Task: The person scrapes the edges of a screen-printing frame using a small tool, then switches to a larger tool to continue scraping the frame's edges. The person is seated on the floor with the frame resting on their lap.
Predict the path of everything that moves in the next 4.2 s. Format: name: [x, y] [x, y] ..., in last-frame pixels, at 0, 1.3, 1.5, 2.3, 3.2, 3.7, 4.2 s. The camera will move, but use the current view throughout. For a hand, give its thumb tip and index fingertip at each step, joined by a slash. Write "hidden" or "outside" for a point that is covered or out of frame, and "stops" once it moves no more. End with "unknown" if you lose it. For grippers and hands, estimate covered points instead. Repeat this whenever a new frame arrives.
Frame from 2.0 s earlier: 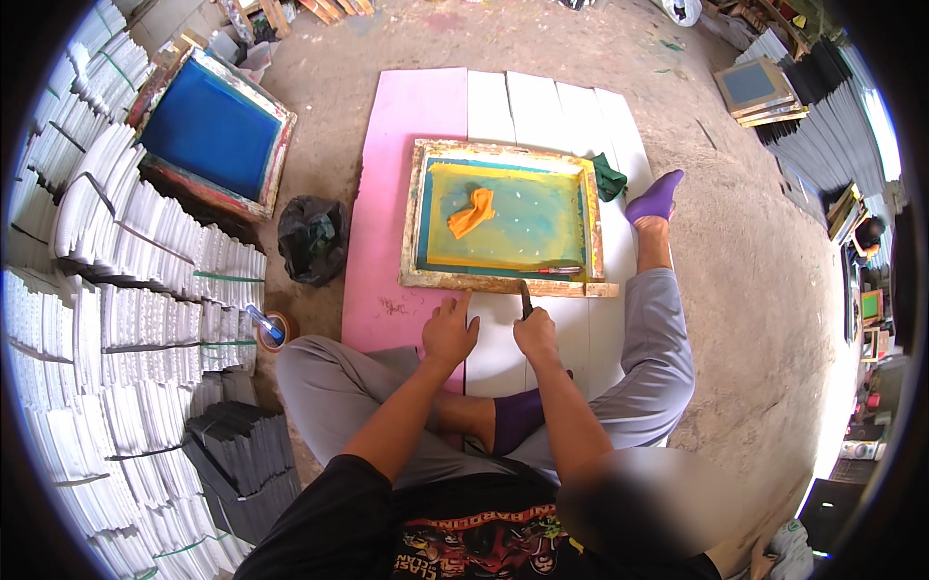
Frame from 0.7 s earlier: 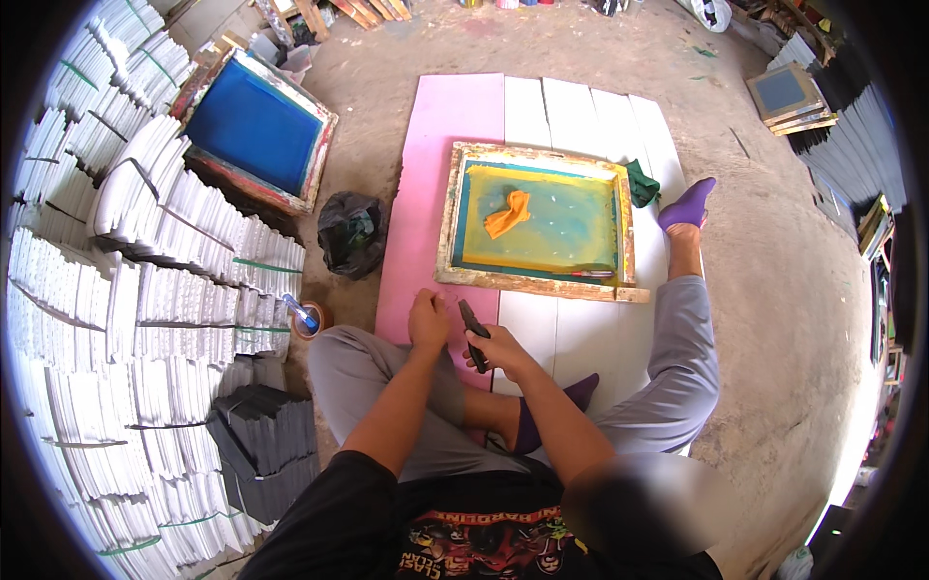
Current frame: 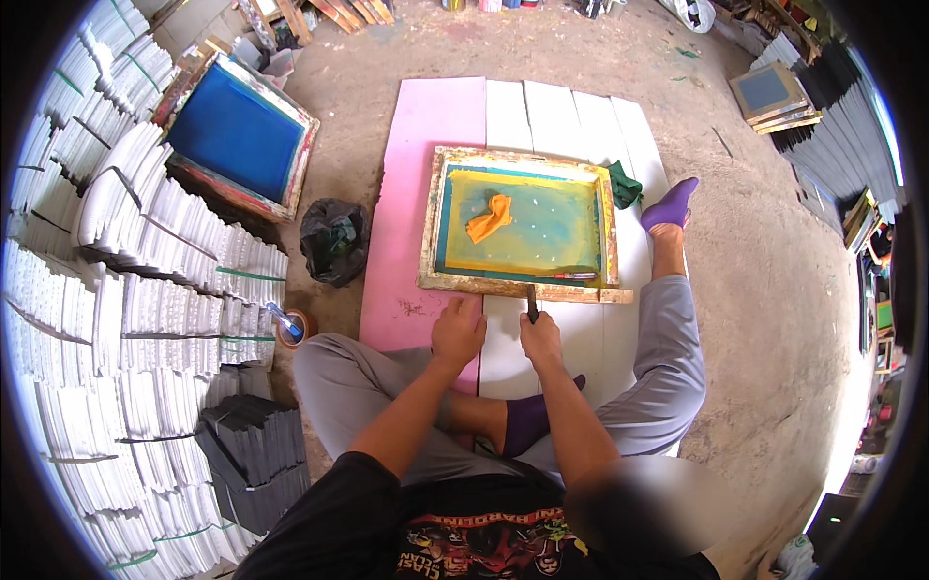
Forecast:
dark metal pliers: [533, 309] [520, 324] [484, 332] [523, 316] [528, 309] [524, 319] [458, 336]
left hand: [483, 319]/[475, 297] [488, 310]/[481, 297] [468, 303]/[463, 298] [461, 308]/[452, 297] [476, 317]/[471, 289] [474, 314]/[467, 293] [436, 301]/[431, 303]
right hand: [523, 314]/[532, 325] [511, 341]/[512, 338] [476, 347]/[478, 343] [517, 323]/[522, 330] [527, 328]/[533, 325] [509, 336]/[513, 329] [451, 341]/[451, 345]

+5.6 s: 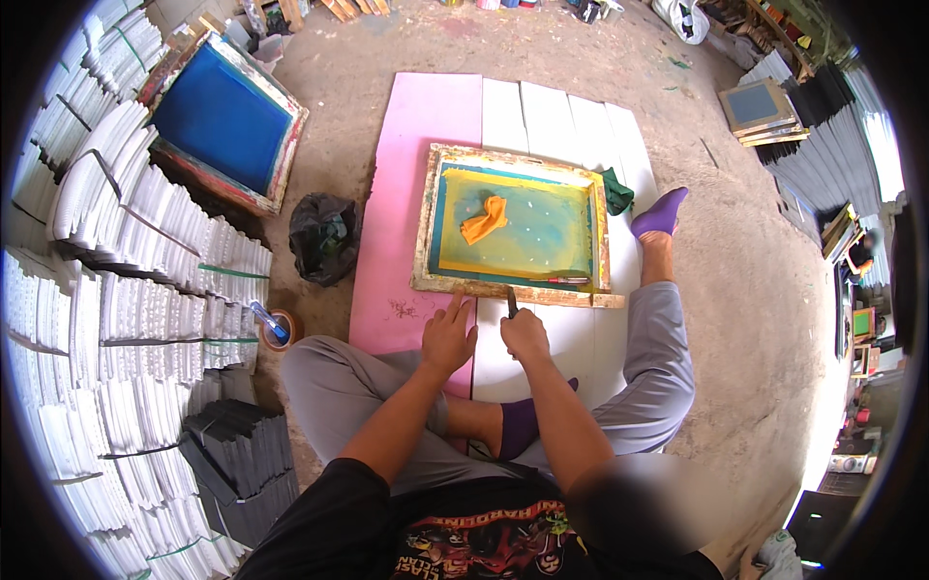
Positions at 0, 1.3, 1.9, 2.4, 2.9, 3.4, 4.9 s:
dark metal pliers: [512, 307] [460, 339] [495, 321] [502, 314] [507, 306] [482, 332] [495, 310]
left hand: [471, 331]/[468, 302] [442, 306]/[437, 304] [421, 307]/[411, 293] [460, 324]/[456, 298] [466, 325]/[460, 299] [460, 310]/[454, 296] [461, 323]/[458, 298]
right hand: [509, 320]/[514, 329] [453, 355]/[452, 349] [486, 326]/[487, 329] [492, 321]/[494, 325] [505, 322]/[510, 323] [470, 349]/[473, 343] [487, 322]/[490, 328]

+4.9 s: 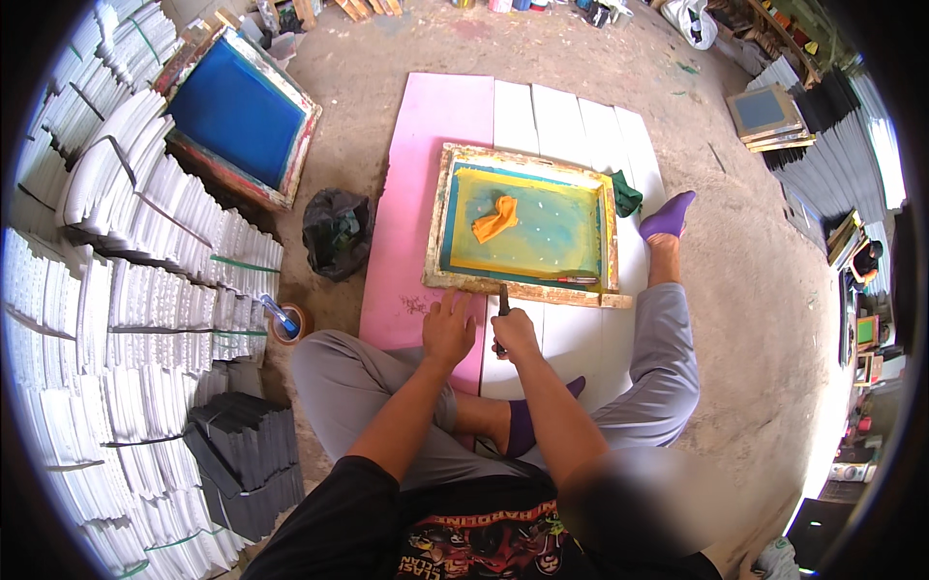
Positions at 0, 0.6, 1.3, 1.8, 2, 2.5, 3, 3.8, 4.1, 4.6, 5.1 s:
dark metal pliers: [504, 309] [504, 313] [458, 327] [498, 308] [499, 306] [499, 308] [497, 314] [500, 308] stops
left hand: [470, 320]/[468, 295] [470, 320]/[463, 290] [416, 293]/[413, 295] [423, 300]/[414, 295] [444, 305]/[435, 296] [465, 312]/[461, 289] [462, 312]/[457, 290] [467, 312]/[461, 297] stops
right hand: [496, 321]/[499, 327] [493, 330]/[495, 329] [451, 331]/[450, 335] [489, 317]/[493, 325] [490, 315]/[496, 324] [495, 324]/[496, 327] [484, 322]/[485, 321] [493, 319]/[504, 320] [493, 319]/[507, 317] [498, 322]/[509, 314] [506, 325]/[509, 318]

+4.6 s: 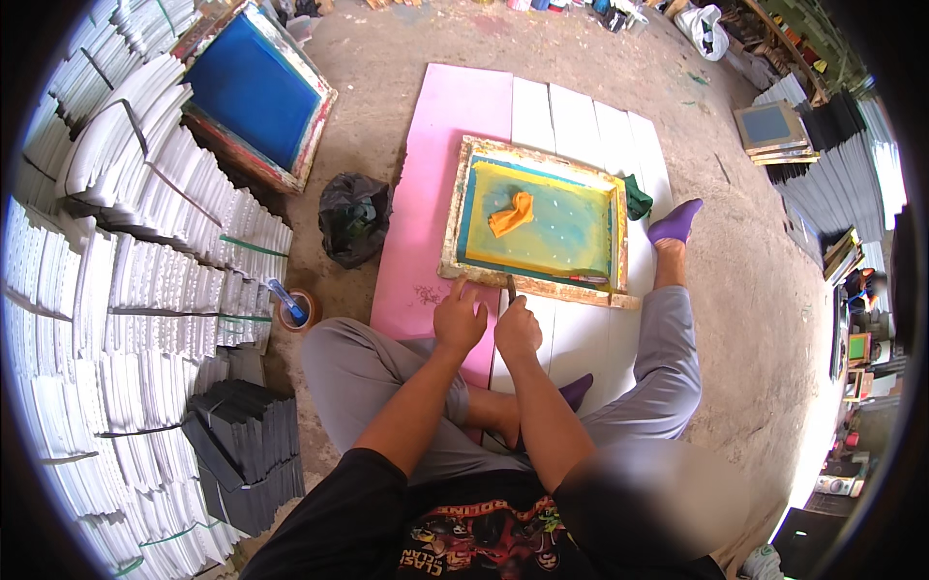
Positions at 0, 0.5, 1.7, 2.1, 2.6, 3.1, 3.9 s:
dark metal pliers: [512, 297] [514, 300] [519, 300] [516, 299] [506, 318] [465, 323] [502, 304]
left hand: [483, 306]/[477, 294] [478, 306]/[473, 295] [480, 305]/[475, 296] [478, 304]/[473, 295] [476, 299]/[470, 290] [441, 288]/[439, 294] [465, 311]/[467, 284]
right hand: [508, 316]/[518, 309] [515, 320]/[518, 313] [524, 314]/[527, 310] [527, 316]/[525, 313] [508, 330]/[510, 325] [460, 333]/[461, 334] [495, 309]/[498, 317]

